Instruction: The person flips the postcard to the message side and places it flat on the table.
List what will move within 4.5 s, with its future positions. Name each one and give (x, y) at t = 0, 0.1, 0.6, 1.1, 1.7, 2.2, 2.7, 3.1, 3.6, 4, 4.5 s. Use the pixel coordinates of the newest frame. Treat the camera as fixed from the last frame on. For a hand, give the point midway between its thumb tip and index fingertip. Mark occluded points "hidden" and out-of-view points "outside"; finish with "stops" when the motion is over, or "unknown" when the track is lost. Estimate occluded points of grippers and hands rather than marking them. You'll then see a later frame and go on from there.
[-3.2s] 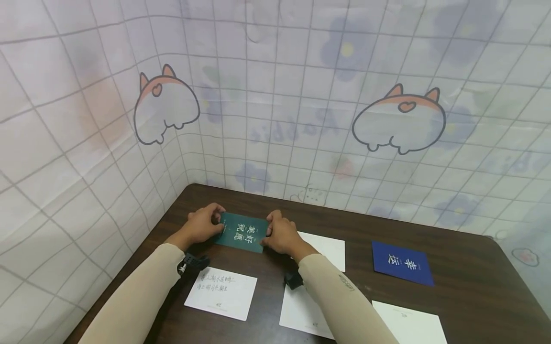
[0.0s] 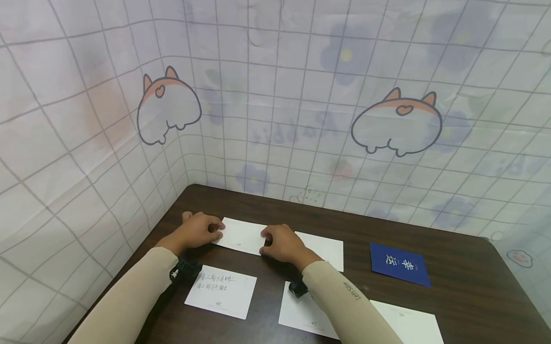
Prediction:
left hand: (225, 229) (225, 230) (226, 228) (240, 223) (258, 224) (271, 228) (290, 236) (304, 240) (320, 246) (331, 249) (341, 253)
right hand: (261, 241) (261, 241) (262, 240) (271, 239) (284, 241) (303, 243) (323, 246) (337, 247) (355, 248) (364, 250) (377, 251)

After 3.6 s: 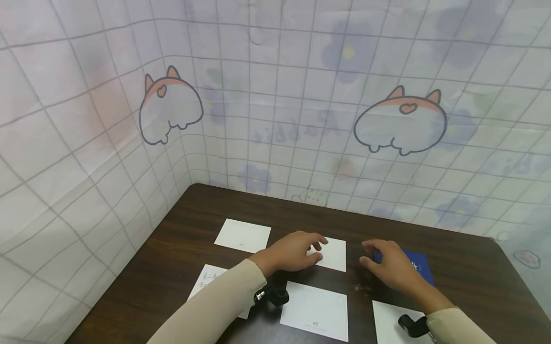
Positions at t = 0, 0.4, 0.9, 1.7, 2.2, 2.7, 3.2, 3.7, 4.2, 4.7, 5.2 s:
blue postcard with white back: (408, 264) (408, 264) (408, 264) (408, 264) (408, 264) (401, 266) stops
left hand: (322, 246) (333, 249) (343, 253) (359, 258) (362, 258) (362, 259) (364, 261) (364, 260) (363, 257) (368, 253) (367, 251)
right hand: (357, 248) (367, 250) (380, 251) (407, 252) (417, 257) (414, 263) (410, 262) (413, 265) (413, 266) (414, 266) (419, 258)

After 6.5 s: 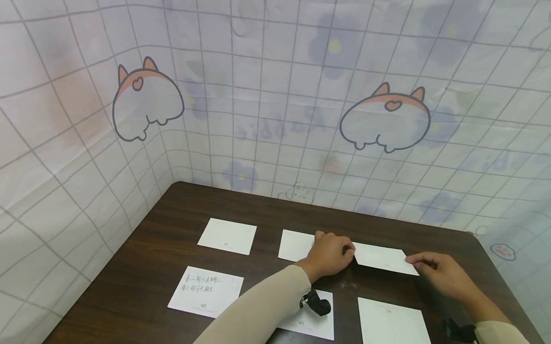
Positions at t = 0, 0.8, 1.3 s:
right hand: (403, 258) (395, 265) (393, 266)

